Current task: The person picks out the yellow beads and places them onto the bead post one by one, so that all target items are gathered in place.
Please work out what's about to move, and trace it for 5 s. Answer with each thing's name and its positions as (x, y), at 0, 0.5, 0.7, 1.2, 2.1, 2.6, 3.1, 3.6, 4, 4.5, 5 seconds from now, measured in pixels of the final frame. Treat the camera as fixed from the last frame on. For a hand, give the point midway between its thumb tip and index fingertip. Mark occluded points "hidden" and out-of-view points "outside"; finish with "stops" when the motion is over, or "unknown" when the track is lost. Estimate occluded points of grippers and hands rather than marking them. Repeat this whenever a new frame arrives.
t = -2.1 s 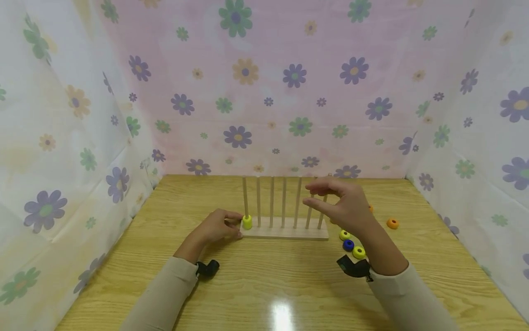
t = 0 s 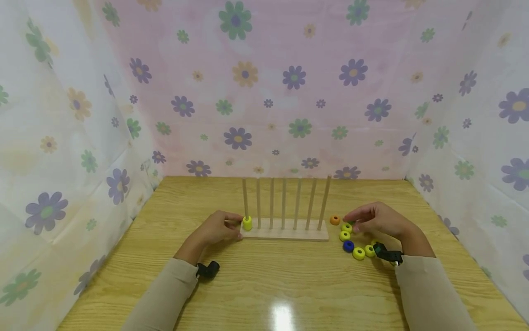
yellow bead: (347, 228) (347, 228) (347, 228) (347, 228) (347, 225) (347, 223) (346, 217) (346, 213) (345, 204) (342, 198) (339, 195)
right hand: (356, 225) (354, 227) (354, 227) (353, 227) (352, 225) (353, 221) (352, 215) (351, 211) (350, 204) (348, 198) (346, 196)

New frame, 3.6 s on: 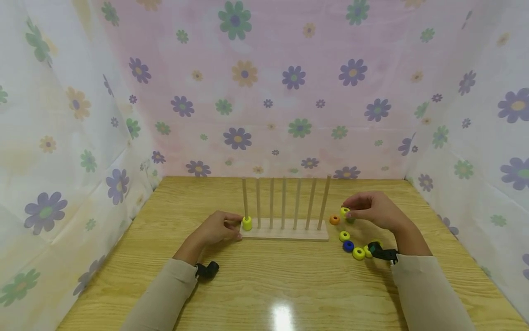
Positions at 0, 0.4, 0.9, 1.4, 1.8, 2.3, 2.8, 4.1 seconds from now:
yellow bead: (345, 212) (344, 204) (342, 198) (339, 195) (337, 192) (334, 190) (332, 190) (320, 181)
right hand: (350, 211) (350, 204) (347, 198) (346, 196) (342, 193) (340, 191) (339, 190) (327, 183)

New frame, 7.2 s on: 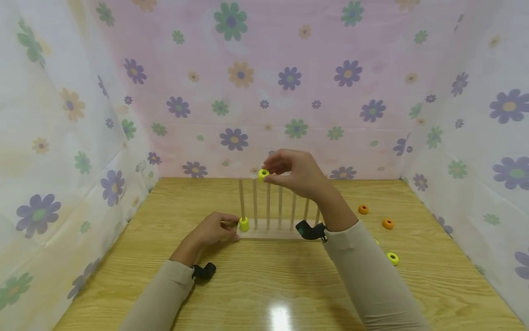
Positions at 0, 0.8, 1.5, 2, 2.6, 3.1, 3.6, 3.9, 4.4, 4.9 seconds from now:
yellow bead: (264, 174) (252, 175) (244, 176) (241, 176) (240, 176) (239, 176) (239, 178) (239, 179) stops
right hand: (269, 174) (258, 175) (249, 176) (246, 177) unknown

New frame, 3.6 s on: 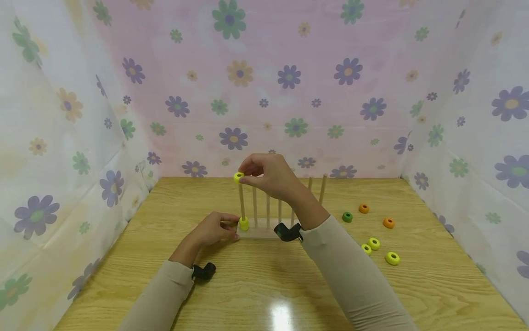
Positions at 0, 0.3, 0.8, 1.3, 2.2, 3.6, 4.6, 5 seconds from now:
yellow bead: (239, 177) (239, 179) (239, 180) (238, 182) (244, 216) stops
right hand: (244, 178) (244, 179) (244, 181) (245, 182) (246, 176) (274, 197) (310, 211) (325, 214)

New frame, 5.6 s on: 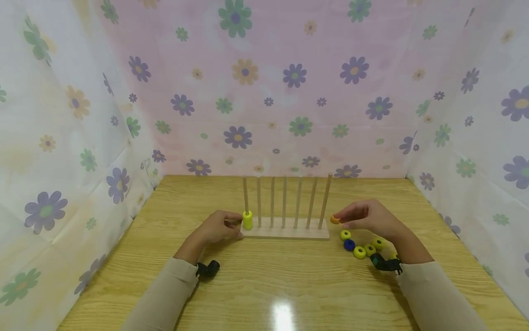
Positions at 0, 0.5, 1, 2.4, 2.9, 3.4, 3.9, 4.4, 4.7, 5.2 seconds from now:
yellow bead: (345, 235) (345, 235) (345, 235) (344, 235) (344, 234) (344, 229) (344, 220) (344, 215) (344, 209) (342, 202)
right hand: (347, 221) (351, 230) (351, 232) (350, 234) (350, 234) (350, 229) (348, 224) (347, 218) (348, 212) (346, 204)

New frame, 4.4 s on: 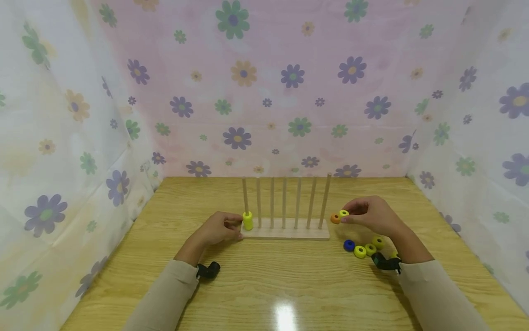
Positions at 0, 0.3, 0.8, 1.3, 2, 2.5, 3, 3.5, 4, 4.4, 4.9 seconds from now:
yellow bead: (344, 214) (344, 209) (341, 201) (341, 196) (333, 192) (325, 189) (315, 186) (304, 185) (293, 185) (285, 181) (277, 178)
right hand: (347, 218) (348, 211) (345, 204) (344, 199) (338, 196) (329, 192) (319, 190) (308, 190) (296, 189) (288, 185) (280, 183)

